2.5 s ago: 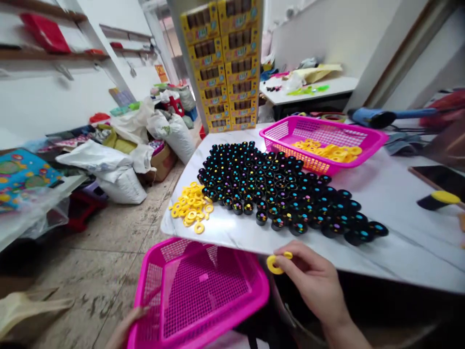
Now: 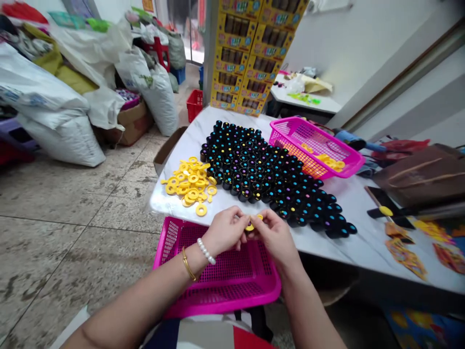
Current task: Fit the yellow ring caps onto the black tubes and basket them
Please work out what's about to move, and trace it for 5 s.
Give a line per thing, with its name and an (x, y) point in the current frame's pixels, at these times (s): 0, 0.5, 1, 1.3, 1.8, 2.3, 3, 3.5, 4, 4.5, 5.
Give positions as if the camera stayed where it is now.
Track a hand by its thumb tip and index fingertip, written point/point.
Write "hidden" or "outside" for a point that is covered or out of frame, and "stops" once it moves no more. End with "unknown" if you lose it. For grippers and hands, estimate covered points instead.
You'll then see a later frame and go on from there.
yellow ring cap: (250, 226) (246, 215) (249, 224) (247, 245) (215, 252) stops
black tube: (243, 227) (242, 218) (243, 227) (241, 250) (222, 250) stops
yellow ring cap: hidden hidden hidden (200, 209) (213, 219) (254, 228) (253, 228) (238, 210) stops
left hand: (251, 214)/(248, 221) (252, 228)/(251, 217) (251, 228)/(251, 222) (248, 250)/(247, 242) (209, 228)/(213, 219) (241, 229)/(250, 215) (232, 216)/(233, 212) (234, 218)/(238, 209) (238, 207)/(238, 207) (240, 218)/(239, 215) (239, 216)/(237, 215)
right hand: (251, 212)/(257, 219) (254, 215)/(253, 219) (246, 213)/(249, 217) (242, 235)/(242, 234) (242, 227)/(238, 230) (256, 220)/(255, 223) (256, 218)/(257, 224) (239, 202)/(246, 209) (238, 202)/(245, 208) (247, 199)/(244, 209) (237, 205)/(241, 212)

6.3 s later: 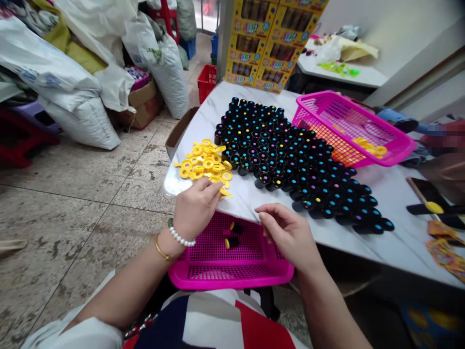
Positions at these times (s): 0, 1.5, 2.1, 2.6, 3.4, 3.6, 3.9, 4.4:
yellow ring cap: (223, 191) (256, 221) (257, 204) (256, 202) (256, 204) (258, 203) (257, 201) (248, 253)
black tube: hidden (249, 197) (250, 206) (251, 206) (252, 207) (252, 206) (251, 204) (254, 253)
left hand: (220, 190)/(221, 184) (252, 203)/(252, 189) (254, 209)/(255, 204) (258, 200)/(258, 199) (261, 207)/(262, 197) (259, 207)/(259, 203) (258, 207)/(259, 204) (249, 197)/(260, 184)
right hand: (262, 216)/(258, 215) (263, 223)/(256, 222) (258, 192)/(264, 200) (259, 193)/(264, 198) (265, 202)/(260, 200) (260, 196)/(264, 201) (256, 196)/(261, 193) (253, 254)/(248, 244)

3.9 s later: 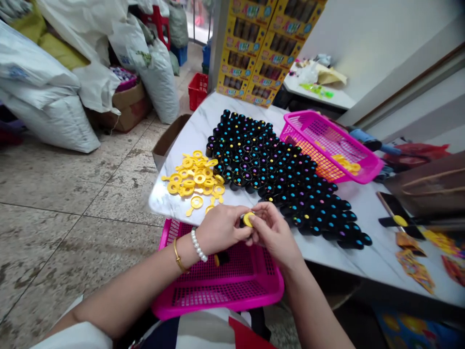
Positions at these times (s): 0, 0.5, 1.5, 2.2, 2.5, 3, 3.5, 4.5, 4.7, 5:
yellow ring cap: (249, 219) (239, 274) (241, 260) (241, 260) (241, 260) (241, 260) (241, 260) (241, 260) (241, 260) hidden
black tube: (243, 221) (246, 273) (247, 258) (247, 258) (247, 258) (247, 258) (247, 258) (247, 258) (247, 258) hidden
yellow ring cap: hidden hidden (277, 239) (275, 238) (274, 237) (254, 221) (253, 221) (254, 223) (254, 221) (248, 267)
black tube: hidden hidden (272, 201) (274, 203) (253, 219) (247, 222) (246, 222) (249, 226) (248, 223) (256, 267)
left hand: (251, 226)/(252, 222) (244, 220)/(254, 205) (276, 217)/(267, 209) (280, 214)/(268, 200) (256, 223)/(256, 214) (249, 229)/(252, 220) (251, 229)/(250, 224) (259, 233)/(262, 223) (257, 231)/(260, 224) (219, 235)/(222, 210)
right hand: (250, 216)/(254, 212) (246, 276)/(240, 265) (278, 242)/(276, 244) (279, 239)/(276, 233) (280, 237)/(276, 232) (259, 214)/(256, 213) (257, 215)/(256, 214) (258, 218)/(257, 216) (254, 216)/(256, 216) (248, 259)/(247, 258)

